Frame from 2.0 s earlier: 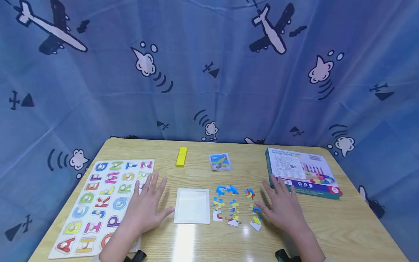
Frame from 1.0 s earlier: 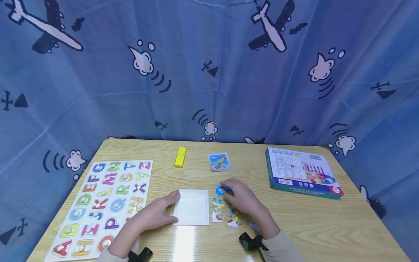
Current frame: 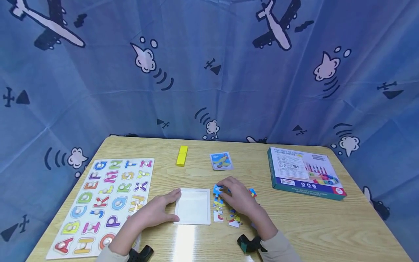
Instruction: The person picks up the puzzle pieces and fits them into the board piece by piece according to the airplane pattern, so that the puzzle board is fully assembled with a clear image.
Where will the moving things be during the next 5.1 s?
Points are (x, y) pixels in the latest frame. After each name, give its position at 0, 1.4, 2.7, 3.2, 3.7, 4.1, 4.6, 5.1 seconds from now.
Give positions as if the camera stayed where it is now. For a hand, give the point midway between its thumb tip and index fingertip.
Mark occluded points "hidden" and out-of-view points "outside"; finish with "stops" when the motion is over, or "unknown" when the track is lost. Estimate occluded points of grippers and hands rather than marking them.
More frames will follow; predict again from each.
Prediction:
blue sky corner jigsaw piece with white cloud: (217, 191) (184, 196) stops
right hand: (225, 189) (193, 193) (193, 193) (211, 188) (237, 186) (239, 189) (238, 189) (231, 189)

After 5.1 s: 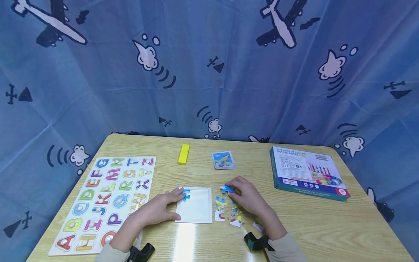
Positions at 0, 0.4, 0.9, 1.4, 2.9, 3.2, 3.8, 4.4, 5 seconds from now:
blue sky edge jigsaw piece: (227, 189) (219, 193) (203, 193) (195, 193) stops
right hand: (233, 189) (225, 191) (210, 192) (203, 192) (201, 194) (205, 192) (233, 186) (257, 189) (258, 190)

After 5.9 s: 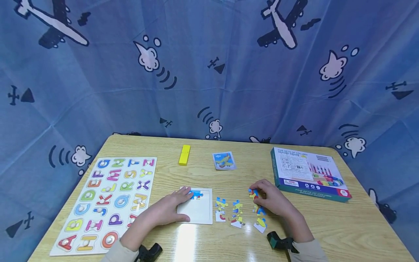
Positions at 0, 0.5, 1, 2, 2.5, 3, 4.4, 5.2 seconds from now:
blue, red and yellow corner jigsaw piece: (253, 193) (243, 193) (222, 195) (206, 195) stops
right hand: (258, 193) (248, 193) (227, 196) (210, 196) (209, 197) (210, 193) (228, 202) (230, 200)

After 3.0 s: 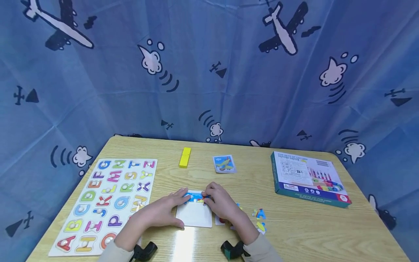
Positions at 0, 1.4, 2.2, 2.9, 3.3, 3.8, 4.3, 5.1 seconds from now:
blue and yellow edge jigsaw piece: hidden (221, 205) (223, 203) (210, 205) (194, 209) (187, 207) stops
right hand: (210, 196) (228, 205) (230, 203) (217, 204) (202, 206) (194, 205) stops

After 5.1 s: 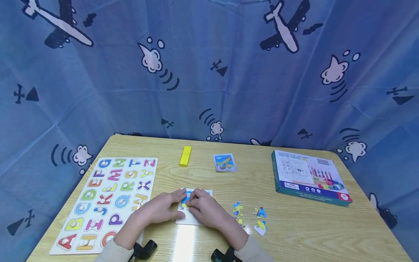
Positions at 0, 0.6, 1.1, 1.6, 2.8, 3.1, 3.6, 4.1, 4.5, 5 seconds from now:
mostly yellow centre jigsaw piece: (238, 207) (238, 207) (238, 207) (238, 207) (238, 206) (236, 205) (223, 205) (206, 206) (196, 207) (194, 207)
right hand: (194, 205) (196, 204) (215, 198) (241, 201) (244, 206) (241, 203) (229, 202) (213, 202) (205, 203) (202, 204)

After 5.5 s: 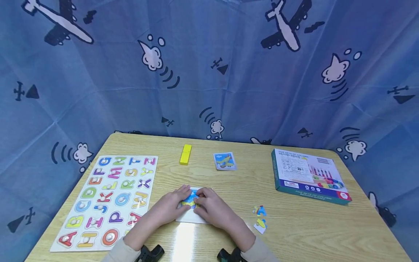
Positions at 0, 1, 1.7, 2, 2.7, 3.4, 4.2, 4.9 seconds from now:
blue edge jigsaw piece with yellow tab: (260, 211) (260, 211) hidden hidden (259, 210) (258, 209) (234, 205) (207, 206)
right hand: (201, 204) (208, 200) (244, 198) (257, 199) (265, 208) (263, 208) (240, 203) (215, 204)

